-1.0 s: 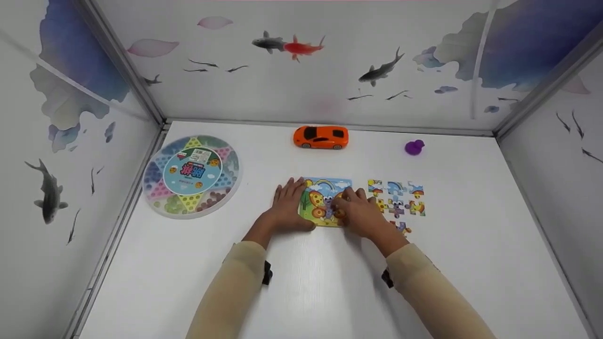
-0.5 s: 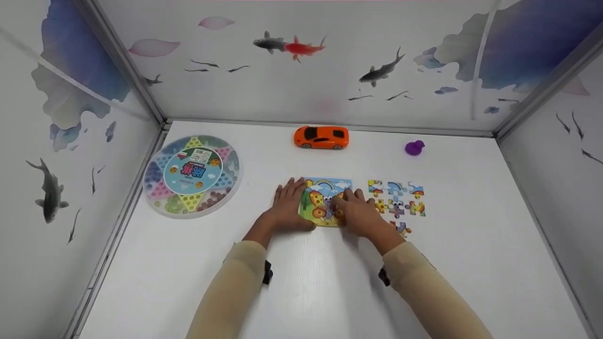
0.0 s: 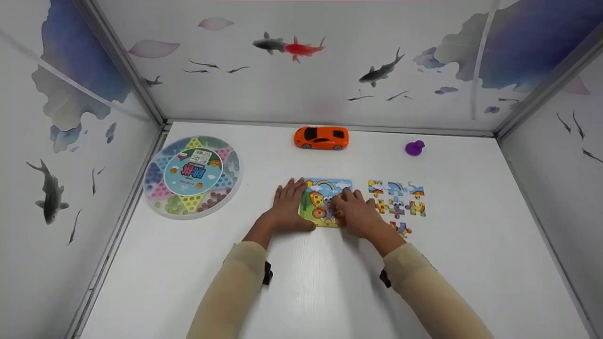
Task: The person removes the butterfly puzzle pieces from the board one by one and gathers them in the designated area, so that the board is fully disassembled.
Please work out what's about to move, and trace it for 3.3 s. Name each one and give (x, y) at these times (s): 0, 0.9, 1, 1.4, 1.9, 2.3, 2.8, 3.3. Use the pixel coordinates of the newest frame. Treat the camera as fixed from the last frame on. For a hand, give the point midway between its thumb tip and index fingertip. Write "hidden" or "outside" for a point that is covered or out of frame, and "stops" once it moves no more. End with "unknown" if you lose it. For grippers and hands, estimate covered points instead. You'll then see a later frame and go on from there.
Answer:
butterfly jigsaw corner piece: (340, 219) (339, 216) (339, 216) (341, 215) (363, 217) (397, 225) (420, 228) (419, 230)
right hand: (339, 214) (338, 216) (337, 216) (340, 218) (365, 219) (396, 224) (421, 232) (420, 234)

